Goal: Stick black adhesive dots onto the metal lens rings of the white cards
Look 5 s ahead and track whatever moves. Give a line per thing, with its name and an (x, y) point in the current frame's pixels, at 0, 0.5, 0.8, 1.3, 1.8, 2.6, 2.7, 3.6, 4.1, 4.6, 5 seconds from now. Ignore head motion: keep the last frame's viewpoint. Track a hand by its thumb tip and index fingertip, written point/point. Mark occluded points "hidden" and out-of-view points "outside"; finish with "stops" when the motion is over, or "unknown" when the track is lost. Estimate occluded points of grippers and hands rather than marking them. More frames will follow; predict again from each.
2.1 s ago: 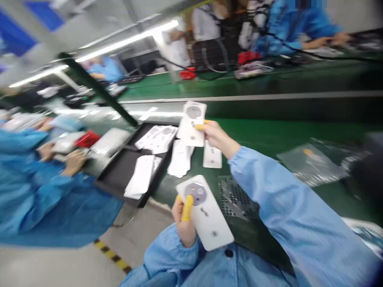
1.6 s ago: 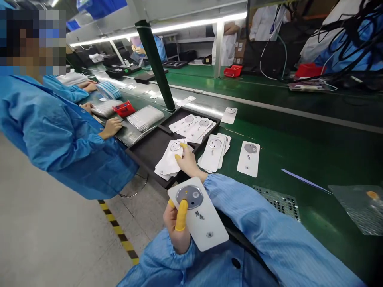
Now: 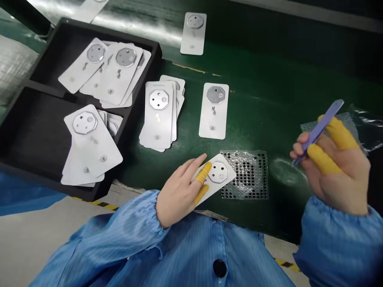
white card with silver lens ring: (208, 182) (211, 181) (211, 181) (212, 181) (210, 181) (209, 182) (210, 181) (203, 179) (243, 174) (239, 170) (189, 134)
purple tweezers: (318, 132) (238, 182) (236, 182) (236, 183) (234, 180) (233, 188) (233, 188) (278, 127) (287, 127) stops
left hand: (204, 184)/(199, 190) (204, 187)/(207, 176) (205, 187)/(209, 175) (204, 187)/(208, 176) (204, 187)/(209, 176) (203, 188)/(208, 181) (201, 187)/(208, 182) (205, 186)/(204, 162) (274, 164)/(254, 154) (264, 148)/(249, 155) (208, 113)/(192, 111)
right hand: (306, 147)/(319, 120) (246, 192)/(231, 174) (247, 195)/(228, 171) (241, 190)/(225, 176) (249, 195)/(230, 178) (242, 197)/(225, 187) (241, 197)/(227, 192) (278, 134)/(272, 125) (265, 180)/(252, 156) (260, 177)/(251, 175) (247, 182)/(252, 161)

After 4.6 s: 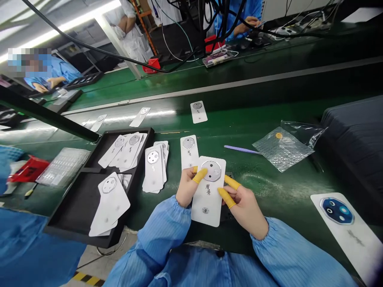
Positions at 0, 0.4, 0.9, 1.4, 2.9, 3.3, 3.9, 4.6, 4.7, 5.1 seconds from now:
white card with silver lens ring: (208, 191) (166, 174) (155, 167) stops
clear sheet of black adhesive dots: (218, 192) (218, 192) (218, 187) (218, 187) (210, 179) stops
white card with blue lens ring: (352, 237) (352, 237) (352, 237) (352, 237) (368, 242) (248, 209) (224, 201) (226, 202) (226, 203) (227, 198)
left hand: (210, 170)/(209, 177) (170, 160)/(166, 160) (190, 181)/(188, 179) (221, 201)/(225, 203) (365, 238)/(344, 198) (251, 204)/(229, 169) (227, 195)/(227, 176) (226, 193)/(226, 177) (226, 193)/(226, 180) (228, 184)/(225, 173)
right hand: (218, 192)/(219, 193) (218, 200)/(216, 181) (230, 198)/(221, 186) (227, 204)/(218, 197) unknown

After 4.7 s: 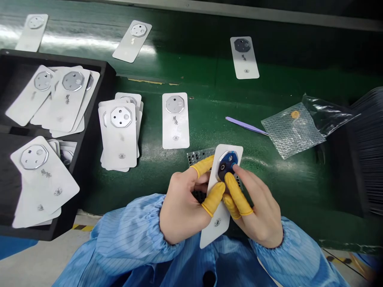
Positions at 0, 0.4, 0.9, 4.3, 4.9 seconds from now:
clear sheet of black adhesive dots: (200, 157) (200, 157) (200, 157) (200, 157) (215, 167)
white card with blue lens ring: (221, 196) (242, 211) (242, 210) hidden hidden
white card with silver lens ring: (245, 57) (245, 57) (245, 57) (134, 164) (202, 205)
left hand: (228, 193)/(232, 174) (240, 187)/(232, 163) (247, 192)/(233, 184) (133, 139)/(119, 115) (208, 195)/(207, 196)
right hand: (228, 197)/(227, 183) (254, 186)/(278, 160) (248, 189)/(267, 170) (264, 211)/(265, 186) (225, 204)/(219, 196)

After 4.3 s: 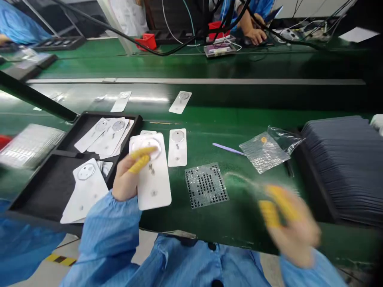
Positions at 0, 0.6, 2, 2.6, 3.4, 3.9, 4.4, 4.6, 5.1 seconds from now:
clear sheet of black adhesive dots: (206, 185) (202, 180) (208, 188) (208, 188) (208, 188) (208, 188) (213, 175) (206, 181) (213, 181)
white card with silver lens ring: (151, 171) (191, 209) (185, 193) (190, 186) (193, 192) (190, 194) (175, 193) (197, 204) (197, 204)
left hand: (153, 155)/(147, 143) (196, 194)/(198, 201) (187, 188)/(186, 170) (192, 192)/(195, 181) (191, 185)/(193, 176) (195, 183)/(192, 187) (182, 176)/(185, 171) (197, 187)/(201, 188) (198, 193)/(203, 192)
right hand: (236, 207)/(237, 189) (211, 206)/(204, 196) (214, 188)/(210, 182) (206, 194)/(195, 181) (207, 190)/(211, 170) (202, 193)/(204, 176) (221, 192)/(215, 183) (217, 201)/(209, 190) (202, 193)/(196, 186)

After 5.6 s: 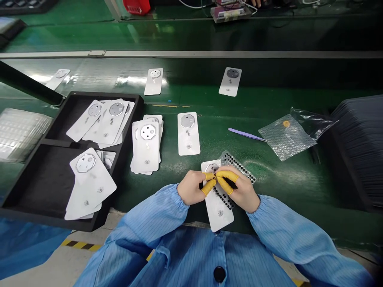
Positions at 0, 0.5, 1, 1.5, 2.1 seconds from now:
clear sheet of black adhesive dots: (234, 175) (232, 178) (230, 161) stops
white card with silver lens ring: (217, 196) (202, 179) (218, 199) (221, 202) (228, 203)
left hand: (214, 183)/(220, 182) (201, 173)/(199, 157) (220, 194)/(220, 180) (223, 196)/(223, 191) (227, 204)/(234, 186)
right hand: (221, 181)/(217, 177) (224, 174)/(220, 173) (231, 190)/(224, 179) (236, 195)/(230, 180) (234, 195)/(235, 180)

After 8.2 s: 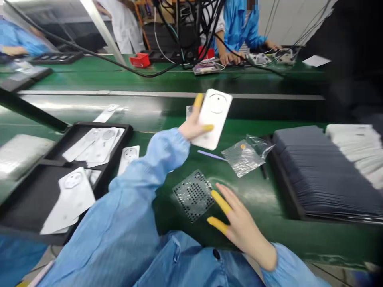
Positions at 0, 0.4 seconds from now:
clear sheet of black adhesive dots: (195, 195) (207, 195)
white card with silver lens ring: (212, 119) (166, 187)
left hand: (212, 120)/(208, 103) (168, 183)/(171, 190)
right hand: (216, 216)/(212, 193) (217, 206)/(207, 197)

